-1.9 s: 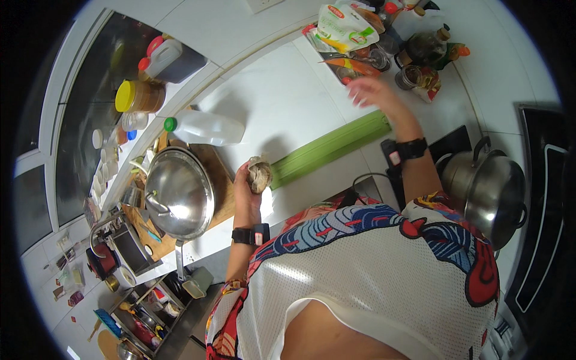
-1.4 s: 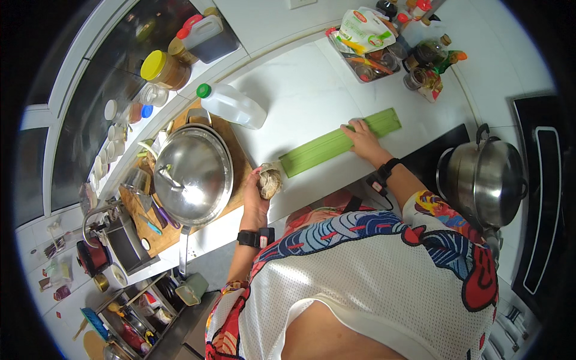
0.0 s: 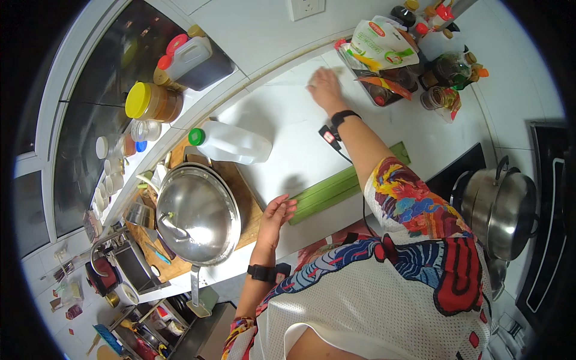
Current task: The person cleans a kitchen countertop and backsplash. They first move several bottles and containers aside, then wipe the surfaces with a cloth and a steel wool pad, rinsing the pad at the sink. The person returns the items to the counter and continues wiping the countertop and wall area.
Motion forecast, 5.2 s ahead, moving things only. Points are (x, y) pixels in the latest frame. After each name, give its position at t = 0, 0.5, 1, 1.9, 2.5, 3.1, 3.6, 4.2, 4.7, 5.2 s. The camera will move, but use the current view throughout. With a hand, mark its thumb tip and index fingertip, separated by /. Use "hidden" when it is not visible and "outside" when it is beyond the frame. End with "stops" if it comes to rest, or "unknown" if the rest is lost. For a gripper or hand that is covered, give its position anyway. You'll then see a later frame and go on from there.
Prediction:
beige cleaning cloth: (324, 77) (319, 68) (306, 68) (331, 98) (273, 84) (276, 176) (269, 165) (315, 136) (316, 138) (326, 66)
translucent plastic jug with green cap: (232, 143) (232, 143) (232, 143) (247, 165) (252, 226) (249, 248) (256, 241) (272, 184) (255, 134) (258, 132)
left hand: (283, 204)/(288, 196) (244, 173)/(232, 163) (239, 163)/(231, 157) (250, 180)/(251, 177) (250, 276)/(256, 266) (250, 294)/(256, 283) (250, 287)/(257, 279) (255, 208)/(258, 198) (246, 141)/(248, 141) (198, 152)/(185, 141)
right hand: (311, 85)/(314, 73) (317, 73)/(314, 65) (302, 71)/(302, 67) (333, 105)/(330, 100) (270, 94)/(265, 88) (288, 180)/(286, 183) (282, 174)/(280, 178) (321, 151)/(309, 149) (321, 152)/(314, 151) (322, 61)/(324, 49)

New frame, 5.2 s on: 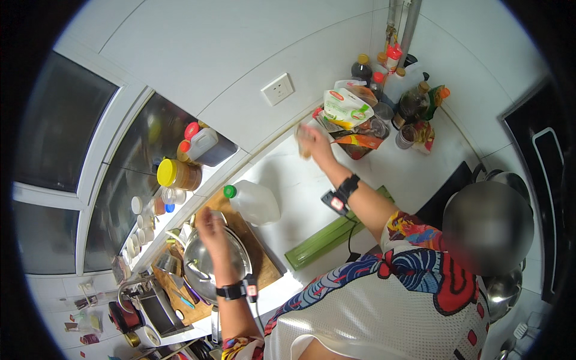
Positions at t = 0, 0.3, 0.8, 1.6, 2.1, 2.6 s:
beige cleaning cloth: (303, 140) (313, 41) (331, 73) (339, 66) (368, 22) (266, 76)
left hand: (216, 216)/(207, 208) (144, 148)/(133, 131) (154, 24)/outside (149, 36)/(154, 10) (147, 38)/(152, 11) (153, 34)/(158, 8)
right hand: (300, 137)/(300, 127) (304, 53)/(311, 38) (328, 70)/(338, 66) (343, 59)/(350, 58) (361, 22)/(368, 13) (267, 90)/(262, 72)

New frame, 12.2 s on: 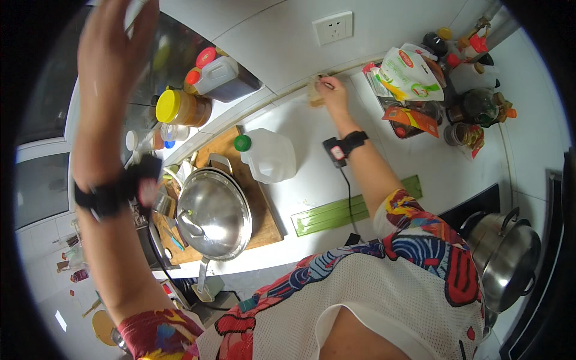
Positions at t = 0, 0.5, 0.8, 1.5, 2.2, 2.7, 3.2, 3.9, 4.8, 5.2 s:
beige cleaning cloth: (317, 92) (336, 154) (318, 172) (313, 184) (316, 191) stops
left hand: outside (266, 261)/(271, 252) (277, 274)/(279, 268) (245, 283)/(244, 278) (242, 277)/(241, 272) (246, 295)/(246, 291) (239, 322)/(239, 318) (249, 328)/(250, 326) (208, 321)/(211, 318) (208, 315)/(209, 312)
right hand: (317, 83)/(319, 81) (337, 140)/(337, 139) (325, 157)/(324, 152) (333, 178)/(333, 166) (326, 244)/(326, 235) (312, 255)/(311, 247) (240, 303)/(239, 297) (166, 260)/(165, 256) (189, 224)/(189, 220) (165, 239)/(164, 231)

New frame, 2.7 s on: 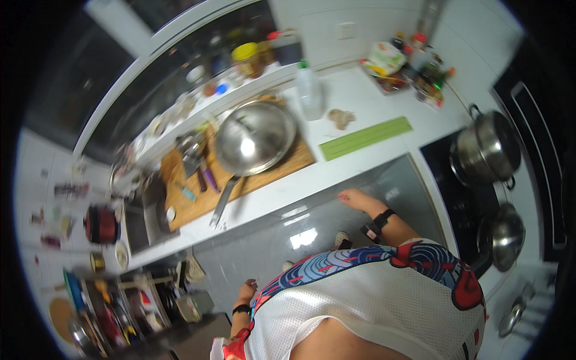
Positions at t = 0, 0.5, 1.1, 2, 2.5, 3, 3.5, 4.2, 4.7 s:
steel wool pad: hidden hidden hidden hidden (168, 210) (171, 202) (145, 210) (199, 241) (376, 217)
left hand: (256, 283)/(255, 280) (240, 330)/(240, 326) (250, 346)/(251, 343) (198, 331)/(201, 328) (197, 326)/(199, 323) (197, 331)/(199, 328) (196, 326)/(199, 325) (203, 291)/(205, 288) (253, 254)/(258, 248)
right hand: (342, 201)/(340, 196) (256, 272)/(255, 266) (163, 234)/(162, 230) (195, 207)/(196, 204) (166, 214)/(167, 208) (169, 205)/(169, 197) (147, 213)/(142, 205) (200, 245)/(198, 229) (381, 216)/(380, 207)

